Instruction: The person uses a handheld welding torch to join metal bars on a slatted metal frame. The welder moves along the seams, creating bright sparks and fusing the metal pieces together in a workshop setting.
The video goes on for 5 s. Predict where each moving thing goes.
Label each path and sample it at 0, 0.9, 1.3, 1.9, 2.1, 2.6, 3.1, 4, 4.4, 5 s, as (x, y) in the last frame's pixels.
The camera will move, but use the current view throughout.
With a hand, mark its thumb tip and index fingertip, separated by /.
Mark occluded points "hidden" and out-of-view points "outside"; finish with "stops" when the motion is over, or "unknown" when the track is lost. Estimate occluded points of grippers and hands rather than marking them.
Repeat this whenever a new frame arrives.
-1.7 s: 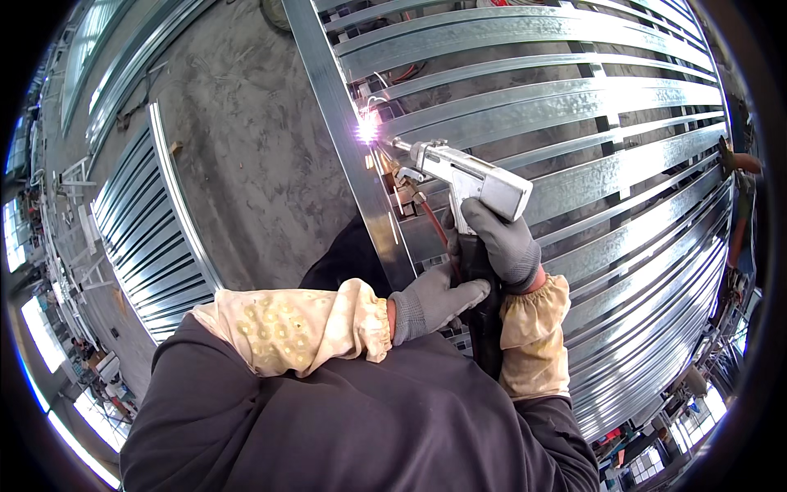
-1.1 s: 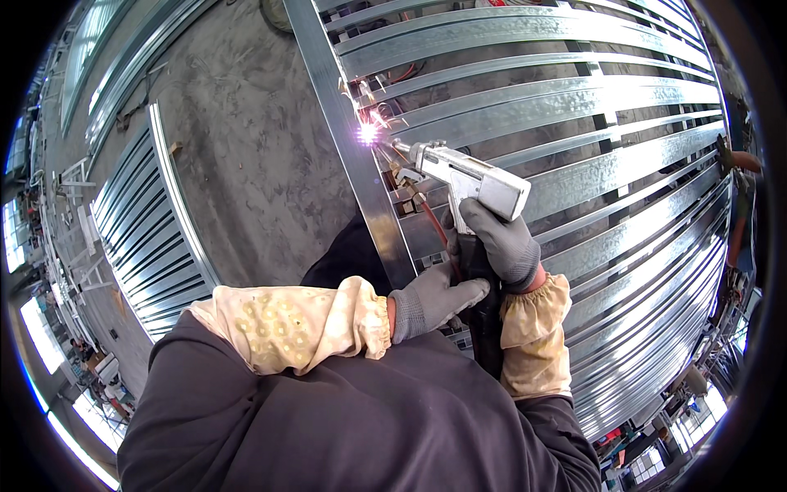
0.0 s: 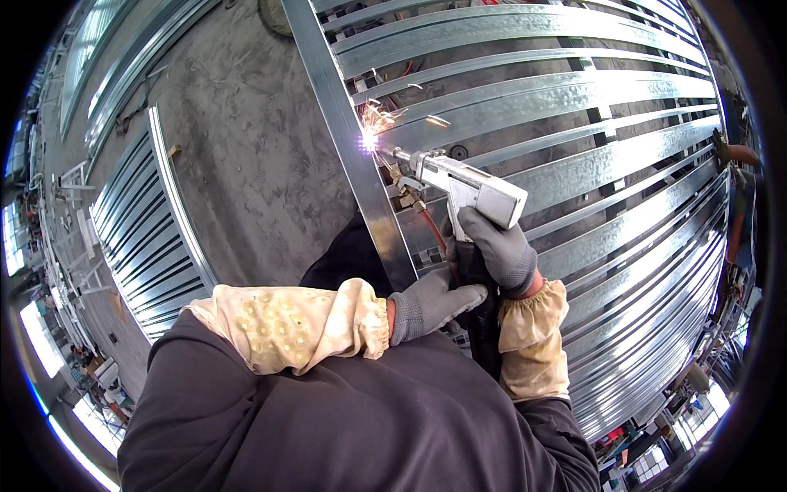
silver handheld welding torch: (470, 193) (471, 206) (472, 212) (473, 219) (474, 220) (487, 217) (581, 298) outside hidden hidden
left hand: (483, 291)/(480, 293) (485, 303)/(481, 307) (483, 307)/(474, 317) (484, 313)/(475, 320) (484, 314)/(474, 323) (491, 321)/(488, 312) (480, 347)/(505, 306) outside outside/(570, 466) (468, 325)/(471, 287)
right hand: (460, 227)/(453, 220) (466, 231)/(457, 230) (468, 237)/(458, 237) (467, 246)/(457, 244) (467, 246)/(458, 240) (481, 247)/(475, 229) (604, 362)/(554, 312) outside/(553, 457) unknown

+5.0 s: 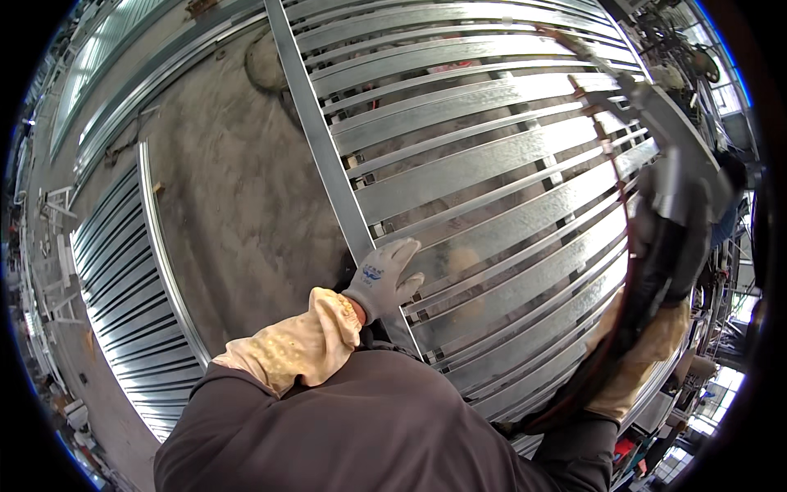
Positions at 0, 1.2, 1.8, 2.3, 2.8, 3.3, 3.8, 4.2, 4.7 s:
silver handheld welding torch: (670, 154) (479, 173) (513, 188) (453, 192) (424, 202) stops
left hand: (419, 278)/(416, 243) (371, 182)/(369, 144) (366, 170)/(370, 109) (380, 212)/(373, 197) (387, 228)/(393, 230) (385, 223)/(387, 233) (382, 231)/(388, 228) stops
right hand: (698, 176)/(652, 171) (496, 181)/(474, 183) (528, 195)/(500, 199) (459, 204)/(445, 208) (427, 210)/(416, 212) (424, 205)/(413, 215) (421, 204)/(410, 199) (422, 206)/(413, 210) (420, 209)/(411, 208)

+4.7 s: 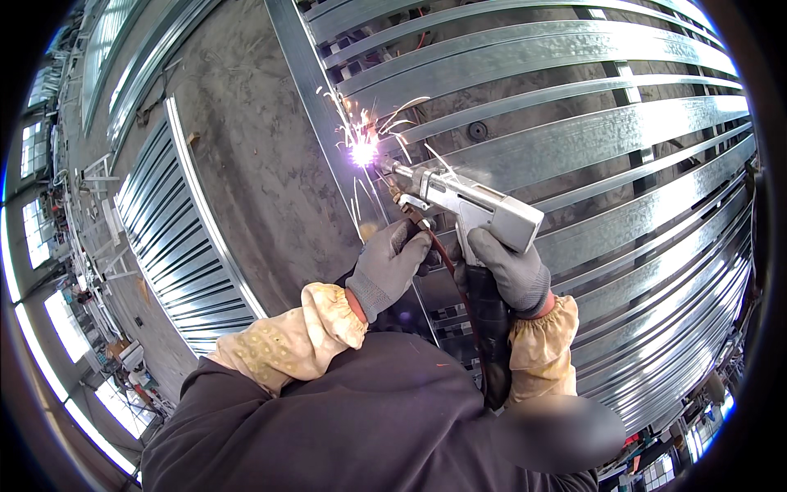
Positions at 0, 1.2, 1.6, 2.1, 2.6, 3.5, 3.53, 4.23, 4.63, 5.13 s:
silver handheld welding torch: (476, 210) (481, 219) (615, 98) (452, 91) (433, 101) (431, 104) (431, 103) (428, 108) stops
left hand: (423, 238)/(431, 238) (427, 246)/(435, 247) (552, 331)/(558, 219) (489, 226)/(480, 183) (473, 230)/(472, 192) (470, 245)/(472, 198) (471, 246)/(472, 197) (466, 245)/(466, 191) (466, 249)/(465, 190) (466, 251)/(467, 193)
right hand: (472, 233)/(461, 219) (475, 246)/(466, 223) (640, 146)/(588, 147) (445, 122)/(442, 116) (427, 141)/(423, 124) (428, 160)/(412, 131) (428, 159)/(412, 132) (426, 162)/(411, 138) stops

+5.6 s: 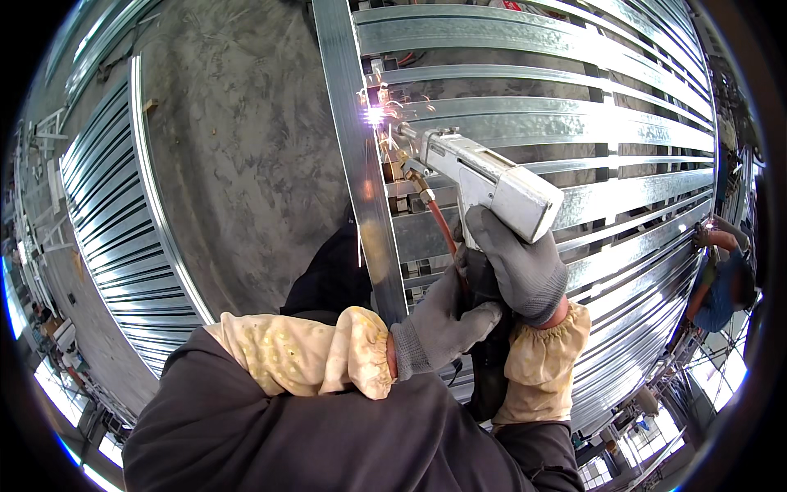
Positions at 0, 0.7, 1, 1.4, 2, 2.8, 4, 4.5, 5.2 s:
silver handheld welding torch: (480, 180) (478, 185) (478, 187) (479, 192) (480, 191) (481, 194) (479, 205) stops
left hand: (491, 309)/(490, 256) (491, 317)/(491, 269) (488, 314)/(491, 267) (489, 318)/(491, 275) (489, 318)/(491, 271) (493, 324)/(494, 281) (488, 330)/(489, 279) (491, 329)/(493, 287) (489, 330)/(488, 289)
right hand: (475, 239)/(467, 218) (476, 242)/(468, 224) (475, 245)/(467, 227) (475, 249)/(468, 229) (475, 249)/(467, 229) (478, 250)/(471, 229) (476, 263)/(470, 243) (476, 262)/(472, 242) (478, 267)/(471, 249)

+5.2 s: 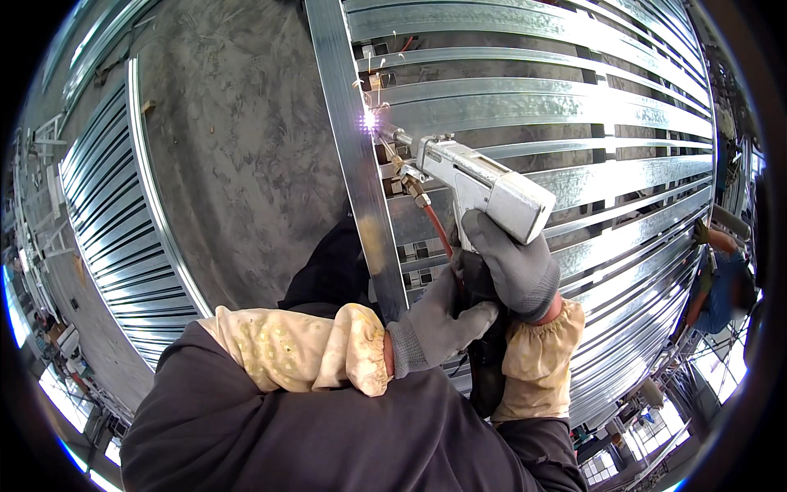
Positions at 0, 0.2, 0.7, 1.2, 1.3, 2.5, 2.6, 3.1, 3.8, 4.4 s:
silver handheld welding torch: (473, 184) (474, 186) (473, 192) (472, 198) (473, 198) (473, 203) (473, 205) (472, 212) (475, 208) (475, 198)
left hand: (487, 310)/(485, 269) (488, 312)/(488, 275) (487, 320)/(485, 277) (488, 323)/(483, 279) (486, 325)/(483, 282) (488, 330)/(488, 289) (488, 331)/(487, 292) (484, 336)/(484, 295) (486, 330)/(483, 297) (488, 325)/(485, 283)
right hand: (471, 241)/(464, 222) (472, 245)/(464, 226) (469, 250)/(462, 233) (468, 252)/(460, 240) (469, 255)/(462, 241) (471, 257)/(466, 243) (471, 258)/(462, 248) (468, 261)/(459, 250) (470, 261)/(464, 243) (471, 246)/(462, 237)

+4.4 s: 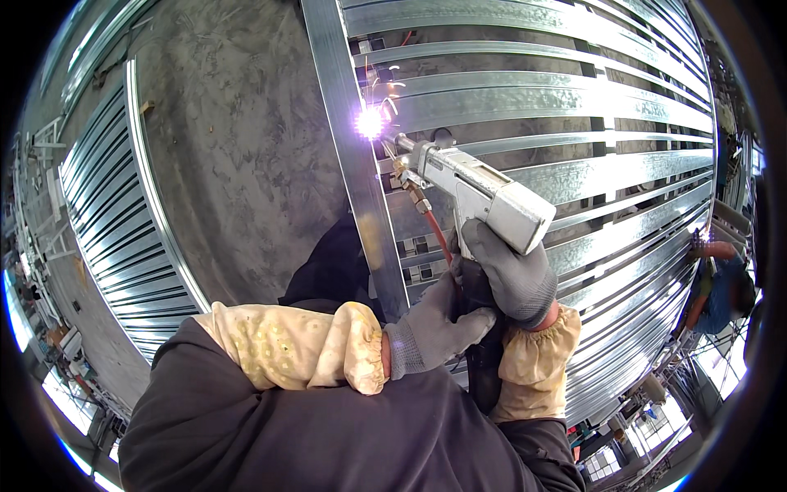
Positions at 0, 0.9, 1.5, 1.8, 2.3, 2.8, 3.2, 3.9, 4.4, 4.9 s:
silver handheld welding torch: (475, 192) (476, 195) (475, 187) (476, 186) (475, 181) (474, 176) (475, 173) (476, 184) stops
left hand: (489, 320)/(486, 277) (488, 323)/(485, 278) (490, 317)/(482, 268) (490, 315)/(485, 274) (490, 310)/(485, 266) (490, 305)/(483, 266) (491, 301)/(482, 261) (492, 309)/(486, 268) stops
right hand: (471, 240)/(461, 231) (470, 244)/(462, 231) (470, 233)/(462, 222) (473, 244)/(465, 224) (471, 230)/(463, 221) (469, 226)/(461, 212) (467, 227)/(460, 208) unknown

